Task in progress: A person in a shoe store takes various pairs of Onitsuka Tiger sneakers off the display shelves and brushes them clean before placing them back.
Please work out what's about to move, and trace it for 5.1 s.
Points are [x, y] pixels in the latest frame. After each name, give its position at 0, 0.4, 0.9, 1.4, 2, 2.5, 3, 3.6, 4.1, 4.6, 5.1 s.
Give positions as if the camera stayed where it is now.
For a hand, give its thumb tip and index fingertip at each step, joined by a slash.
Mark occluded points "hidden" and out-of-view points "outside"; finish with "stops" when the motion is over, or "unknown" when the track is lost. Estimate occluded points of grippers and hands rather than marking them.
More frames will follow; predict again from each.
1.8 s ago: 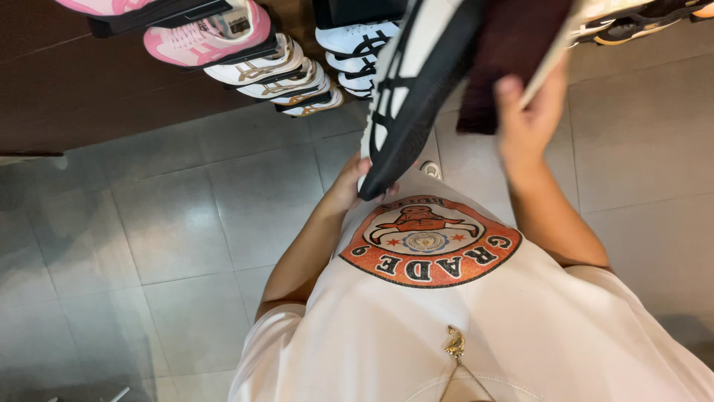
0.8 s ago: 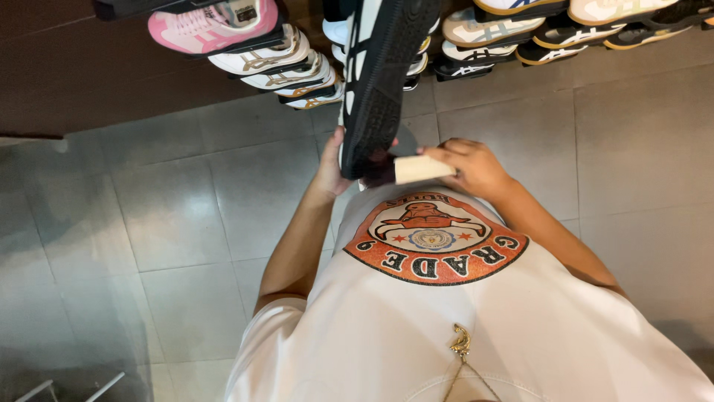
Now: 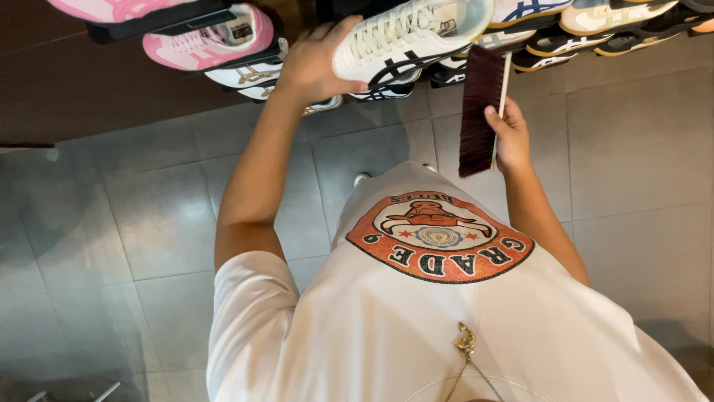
hand brush with dark bristles: [484, 109] [480, 118] [492, 98] [407, 36] [374, 63] [484, 132] [506, 165] [488, 142] [493, 148] [505, 154] [531, 160]
cream sneaker with black stripes: [411, 40] [402, 19] [399, 66] [360, 143] [342, 160] [393, 76] [399, 7] [405, 7] [402, 6] hidden hidden
left hand: [366, 96]/[362, 20] [365, 64]/outside [354, 120]/[354, 51] [319, 187]/[307, 136] [298, 196]/[285, 149] [346, 121]/[349, 53] [362, 38]/outside [385, 33]/[350, 28] [380, 25]/[352, 19] [361, 33]/[327, 15] [333, 23]/[316, 40]
right hand: [488, 109]/[491, 94] [481, 119]/[485, 103] [489, 113]/[522, 77] [395, 69]/[402, 9] [367, 71]/[371, 25] [476, 151]/[497, 111] [501, 182]/[515, 150] [488, 159]/[495, 125] [494, 165]/[498, 133] [503, 172]/[512, 147] [531, 174]/[538, 147]

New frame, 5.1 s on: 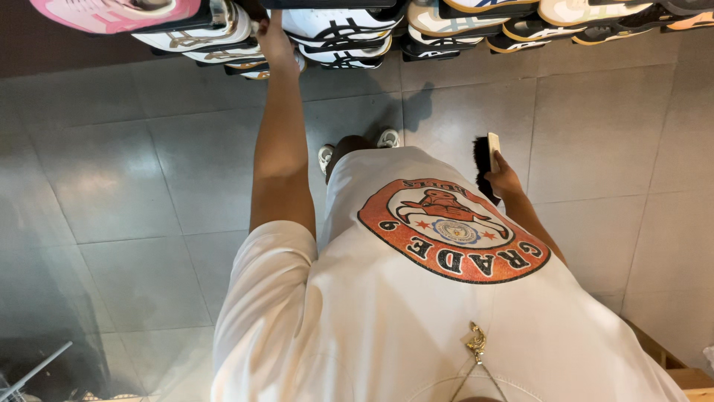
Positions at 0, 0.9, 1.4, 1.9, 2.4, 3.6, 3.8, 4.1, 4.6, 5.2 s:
hand brush with dark bristles: [488, 165] [460, 126] [362, 105] [307, 164] [331, 175] [410, 142] [312, 183] [421, 143] [399, 148] [286, 201]
white sneaker with black stripes and black lining: [338, 23] [363, 89] [324, 102] [320, 106] [330, 103] [342, 134] [345, 121] [320, 130] [298, 109] [324, 87]
left hand: [277, 1]/[262, 12] [319, 118]/[300, 123] [273, 148]/[276, 138] [243, 156]/[252, 141] [271, 158]/[276, 133] [288, 223]/[270, 180] [289, 216]/[272, 176] [256, 218]/[236, 172] [183, 181]/[218, 148] [237, 154]/[243, 133]
right hand: [485, 180]/[496, 151] [464, 150]/[469, 114] [386, 153]/[373, 118] [341, 200]/[318, 176] [351, 223]/[342, 195] [416, 183]/[417, 129] [353, 234]/[325, 201] [425, 168]/[426, 118] [401, 176]/[422, 137] [331, 230]/[301, 217]

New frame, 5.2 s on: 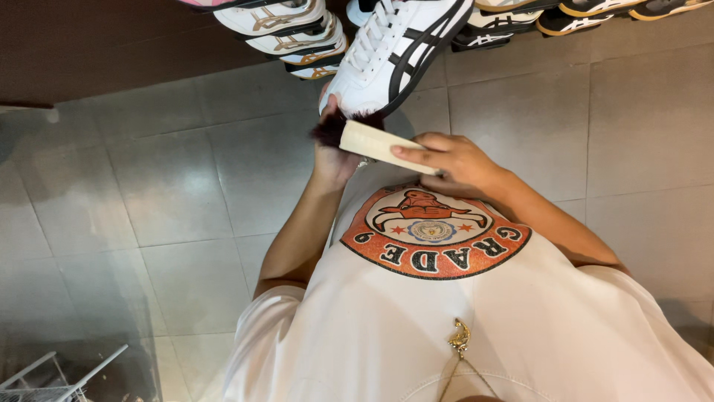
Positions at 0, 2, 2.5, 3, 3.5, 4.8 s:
hand brush with dark bristles: [379, 145] [565, 70] [377, 144] [402, 81] [415, 77] [417, 18]
white sneaker with black stripes and black lining: [396, 54] [390, 97] [345, 88] [348, 102] [325, 101] [284, 106]
left hand: [332, 99]/[334, 84] [334, 132]/[370, 125] [310, 96]/[356, 96] [313, 112]/[360, 121] [302, 116]/[333, 117] [272, 125]/[275, 123]
right hand: [423, 178]/[399, 157] [537, 89]/[640, 43] [419, 170]/[397, 160] [435, 142]/[421, 103] [430, 102]/[424, 54] [413, 13]/outside

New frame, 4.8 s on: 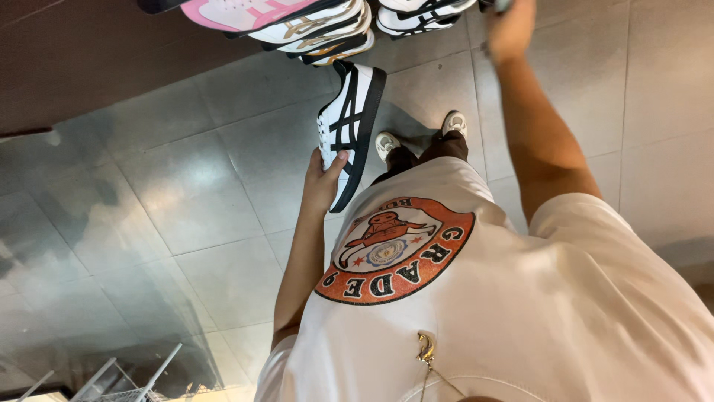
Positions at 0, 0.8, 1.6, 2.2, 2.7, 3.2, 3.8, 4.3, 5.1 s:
hand brush with dark bristles: [496, 6] [535, 121] [606, 121] [598, 122] [582, 130] [576, 160] [584, 146] [589, 70] [478, 73]
white sneaker with black stripes and black lining: [350, 128] [465, 58] outside hidden hidden hidden hidden hidden hidden
white sneaker with black stripes and yellow heel tab: [422, 4] [422, 4] [422, 4] [422, 4] [422, 4] [422, 4] [422, 13] [474, 71] [399, 67]
left hand: [346, 155]/[337, 145] [458, 101]/[433, 38] outside outside unknown
right hand: outside [528, 133]/[544, 102] [612, 135]/[612, 106] [602, 134]/[602, 108] [589, 138]/[584, 112] [582, 171]/[580, 149] [592, 158]/[591, 135] [585, 108]/[601, 65] [496, 138]/[504, 91]

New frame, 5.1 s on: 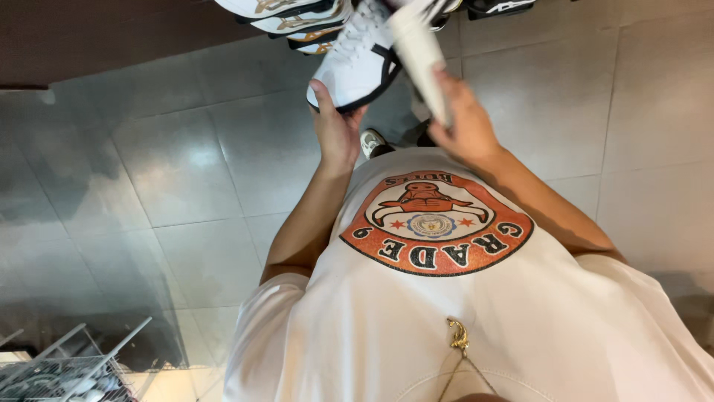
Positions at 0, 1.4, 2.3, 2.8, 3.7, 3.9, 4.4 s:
hand brush with dark bristles: [419, 61] [424, 144] [600, 93] [604, 91] [587, 96] [626, 102] [477, 132]
white sneaker with black stripes and yellow heel tab: [363, 56] [416, 85] [407, 96] [395, 91] [419, 91] [427, 111] [452, 113]
left hand: [314, 92]/[329, 76] [393, 159]/[369, 130] [360, 166]/[324, 135] [333, 147]/[327, 121] [325, 146]/[327, 101] [328, 166]/[312, 115] [420, 168]/[422, 154]
right hand: [438, 130]/[441, 81] [468, 198]/[455, 149] [586, 127]/[637, 64] [595, 121]/[646, 63] [600, 143]/[642, 77] [629, 141]/[685, 74] [522, 187]/[505, 139]

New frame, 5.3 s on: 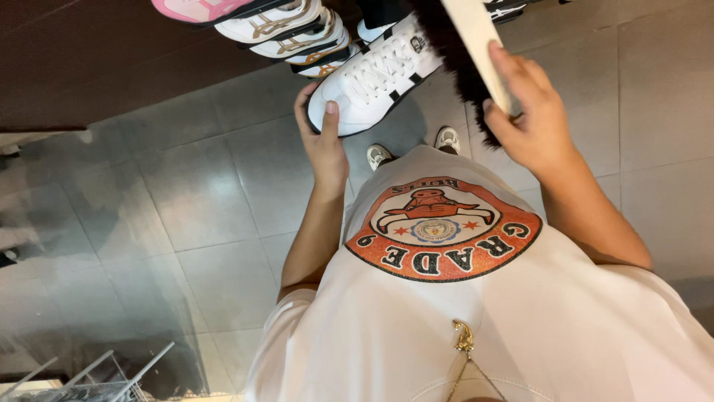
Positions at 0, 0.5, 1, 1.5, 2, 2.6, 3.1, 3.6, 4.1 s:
hand brush with dark bristles: [471, 56] [530, 45] [590, 88] [577, 98] [430, 70] [483, 38] [509, 45] [482, 55] [460, 75]
white sneaker with black stripes and yellow heel tab: [374, 78] [378, 56] [477, 82] [485, 84] [390, 78] [380, 80] [380, 74] [384, 71] [349, 79]
left hand: [333, 110]/[317, 93] [307, 106]/[330, 92] [359, 131]/[373, 113] [379, 139]/[405, 140] [363, 135]/[395, 155] [360, 135]/[377, 157] [365, 128]/[380, 140] [360, 123]/[378, 137] [300, 144]/[325, 177]
right hand: [485, 112]/[489, 58] [531, 91]/[545, 57] [602, 50]/[600, 23] [580, 46]/[566, 23] [480, 125]/[477, 100] [506, 91]/[508, 56] [520, 78]/[528, 28] [501, 98]/[508, 70] [460, 99]/[476, 59]

